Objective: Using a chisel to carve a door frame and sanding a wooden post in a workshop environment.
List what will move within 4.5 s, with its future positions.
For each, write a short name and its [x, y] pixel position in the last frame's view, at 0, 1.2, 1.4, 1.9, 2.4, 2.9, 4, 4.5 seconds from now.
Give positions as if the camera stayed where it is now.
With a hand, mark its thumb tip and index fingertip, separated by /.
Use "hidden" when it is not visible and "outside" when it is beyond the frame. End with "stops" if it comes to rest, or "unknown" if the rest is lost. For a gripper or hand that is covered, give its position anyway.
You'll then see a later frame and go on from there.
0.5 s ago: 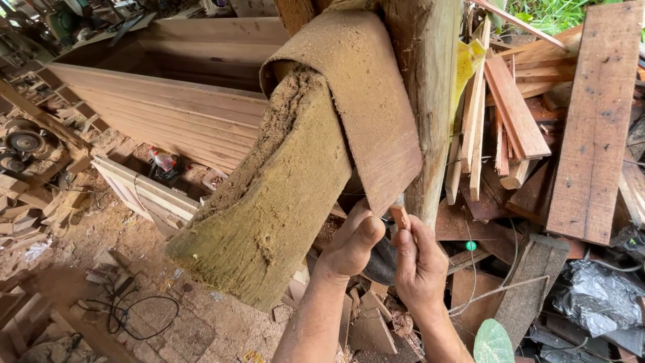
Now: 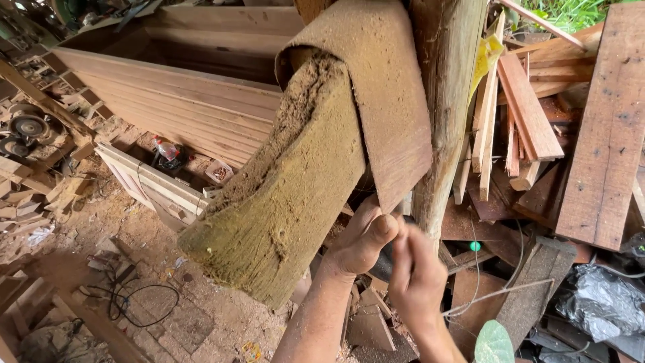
small reddish wooden strip: [401, 224] [422, 217] [418, 208] [420, 204] [416, 207] [429, 223] [399, 216] [401, 214]
left hand: [385, 223]/[406, 237] [387, 218]/[419, 194] [391, 221]/[427, 201] [399, 224]/[425, 203] [399, 222]/[429, 204] [385, 216]/[409, 210] [391, 219]/[411, 213] [392, 221]/[413, 210]
right hand: [405, 233]/[394, 219] [418, 232]/[421, 221] [415, 225]/[418, 218] [415, 226]/[413, 221] [409, 227]/[411, 222] [425, 237]/[426, 230] [409, 234]/[414, 215] [413, 235]/[421, 218]

